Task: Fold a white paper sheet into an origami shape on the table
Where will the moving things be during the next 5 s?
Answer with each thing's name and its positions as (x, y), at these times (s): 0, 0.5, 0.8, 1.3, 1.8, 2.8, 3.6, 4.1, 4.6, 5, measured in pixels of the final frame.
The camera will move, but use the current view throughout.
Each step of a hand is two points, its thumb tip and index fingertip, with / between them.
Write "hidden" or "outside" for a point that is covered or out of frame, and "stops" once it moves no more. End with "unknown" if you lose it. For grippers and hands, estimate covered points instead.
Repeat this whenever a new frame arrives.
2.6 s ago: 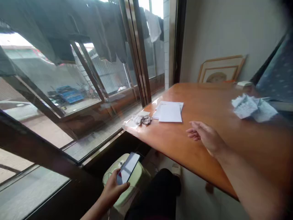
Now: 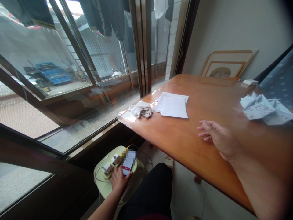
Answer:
smartphone: (129, 163) (128, 162) (136, 163) (136, 163) (136, 163) hidden hidden hidden hidden hidden
white paper sheet: (174, 106) (174, 106) (174, 106) (174, 106) (174, 106) (175, 109) (207, 113) (206, 126) (216, 126) (214, 130)
left hand: (130, 171)/(122, 165) (130, 171)/(121, 165) (133, 169)/(128, 164) (169, 150)/(170, 142) (189, 127)/(187, 125) (190, 123)/(191, 115) (208, 112)/(198, 104) (198, 114)/(197, 112) (206, 116)/(202, 118) (210, 117)/(206, 121)
right hand: (205, 124)/(200, 124) (207, 123)/(201, 124) (212, 121)/(206, 123) (212, 120)/(208, 127) (220, 116)/(211, 124) (223, 116)/(214, 123) (260, 114)/(243, 114) (283, 117)/(266, 114) (231, 129)/(227, 123) (243, 117)/(237, 115)

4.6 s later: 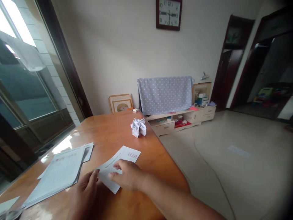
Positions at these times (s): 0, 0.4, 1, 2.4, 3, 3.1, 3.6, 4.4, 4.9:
white paper sheet: (118, 166) (117, 172) (123, 164) (119, 175) (124, 167) stops
left hand: (98, 170)/(100, 171) (99, 171)/(103, 173) (99, 169)/(103, 173) (101, 156)/(112, 161) (120, 172)/(124, 166) (122, 177)/(127, 168) (125, 181)/(130, 174) (126, 179)/(131, 173) (126, 179)/(131, 171)
right hand: (110, 176)/(114, 166) (116, 158)/(118, 153) (111, 195)/(110, 177) (124, 175)/(124, 176) (128, 163)/(130, 163) (128, 162)/(130, 162) (130, 163)/(132, 160) (131, 167)/(130, 166) (133, 167)/(131, 166)

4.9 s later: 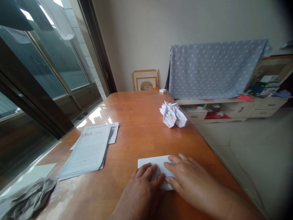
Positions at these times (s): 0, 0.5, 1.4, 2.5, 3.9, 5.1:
white paper sheet: (158, 170) (157, 171) (157, 171) (160, 172) (160, 172) (164, 174)
left hand: (161, 191)/(167, 179) (162, 190)/(165, 176) (162, 191)/(165, 176) (161, 189)/(164, 176) (162, 190)/(165, 177) (157, 183)/(164, 178)
right hand: (171, 176)/(166, 171) (173, 173)/(166, 167) (174, 173)/(167, 166) (181, 161)/(177, 167) (177, 168)/(175, 169) (177, 168)/(182, 175)

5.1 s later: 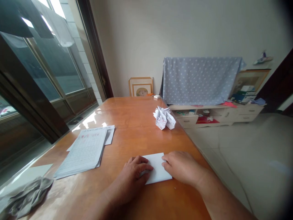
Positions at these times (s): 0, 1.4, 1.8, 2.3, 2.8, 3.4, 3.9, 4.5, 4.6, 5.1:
white paper sheet: (155, 168) (151, 174) (152, 173) (152, 174) (150, 173) (150, 178) (152, 177) (151, 174) (151, 174) (153, 171)
left hand: (148, 175)/(154, 171) (147, 183)/(154, 174) (152, 187)/(154, 174) (146, 185)/(153, 173) (144, 177)/(153, 173) (146, 166)/(151, 174) (147, 167)/(152, 174) (147, 183)/(153, 172) (148, 182)/(153, 172) (150, 178)/(153, 171)
right hand: (166, 162)/(170, 168) (160, 188)/(153, 171) (143, 217)/(149, 180) outside/(163, 182) (150, 218)/(159, 181) outside/(128, 186) outside/(132, 190) (162, 189)/(161, 177) (159, 178)/(156, 167) (157, 172)/(154, 162)

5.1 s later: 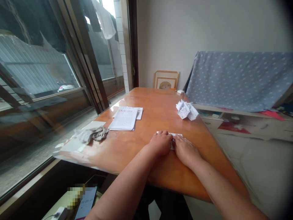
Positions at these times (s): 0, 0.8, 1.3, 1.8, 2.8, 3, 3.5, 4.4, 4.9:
white paper sheet: (172, 141) (170, 141) (170, 141) (174, 139) (172, 141) (172, 141) (171, 140) (173, 135) (172, 128)
left hand: (171, 143)/(172, 140) (172, 147)/(165, 136) (167, 143)/(170, 134) (169, 145)/(169, 134) (168, 144)/(171, 139) (169, 145)/(172, 141) (167, 144)/(168, 140) (172, 140)/(173, 142) (166, 130)/(170, 130)
right hand: (175, 142)/(173, 137) (175, 143)/(173, 138) (177, 141)/(174, 135) (186, 128)/(184, 122) (176, 134)/(177, 130) (175, 134)/(177, 131) (173, 136)/(176, 134) (176, 132)/(179, 137) (175, 138)/(174, 128)

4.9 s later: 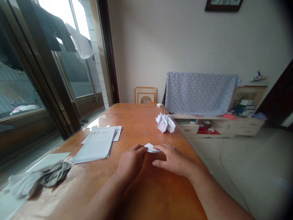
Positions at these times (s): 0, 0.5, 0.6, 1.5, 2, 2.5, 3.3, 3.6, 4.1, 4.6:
white paper sheet: (152, 149) (156, 159) stops
left hand: (145, 154)/(150, 151) (145, 167)/(148, 170) (145, 167)/(148, 170) (147, 158)/(146, 152) (155, 170)/(157, 158) (161, 182)/(157, 161) (161, 183)/(156, 160) (161, 183)/(157, 161) (162, 182)/(159, 160) (164, 183)/(161, 161)
right hand: (156, 161)/(154, 148) (169, 173)/(163, 168) (169, 174)/(162, 167) (162, 156)/(166, 159) (161, 157)/(165, 160) (161, 156)/(167, 159) (161, 156)/(167, 159) (161, 156)/(167, 159) (163, 157)/(166, 154) (165, 153)/(163, 152)

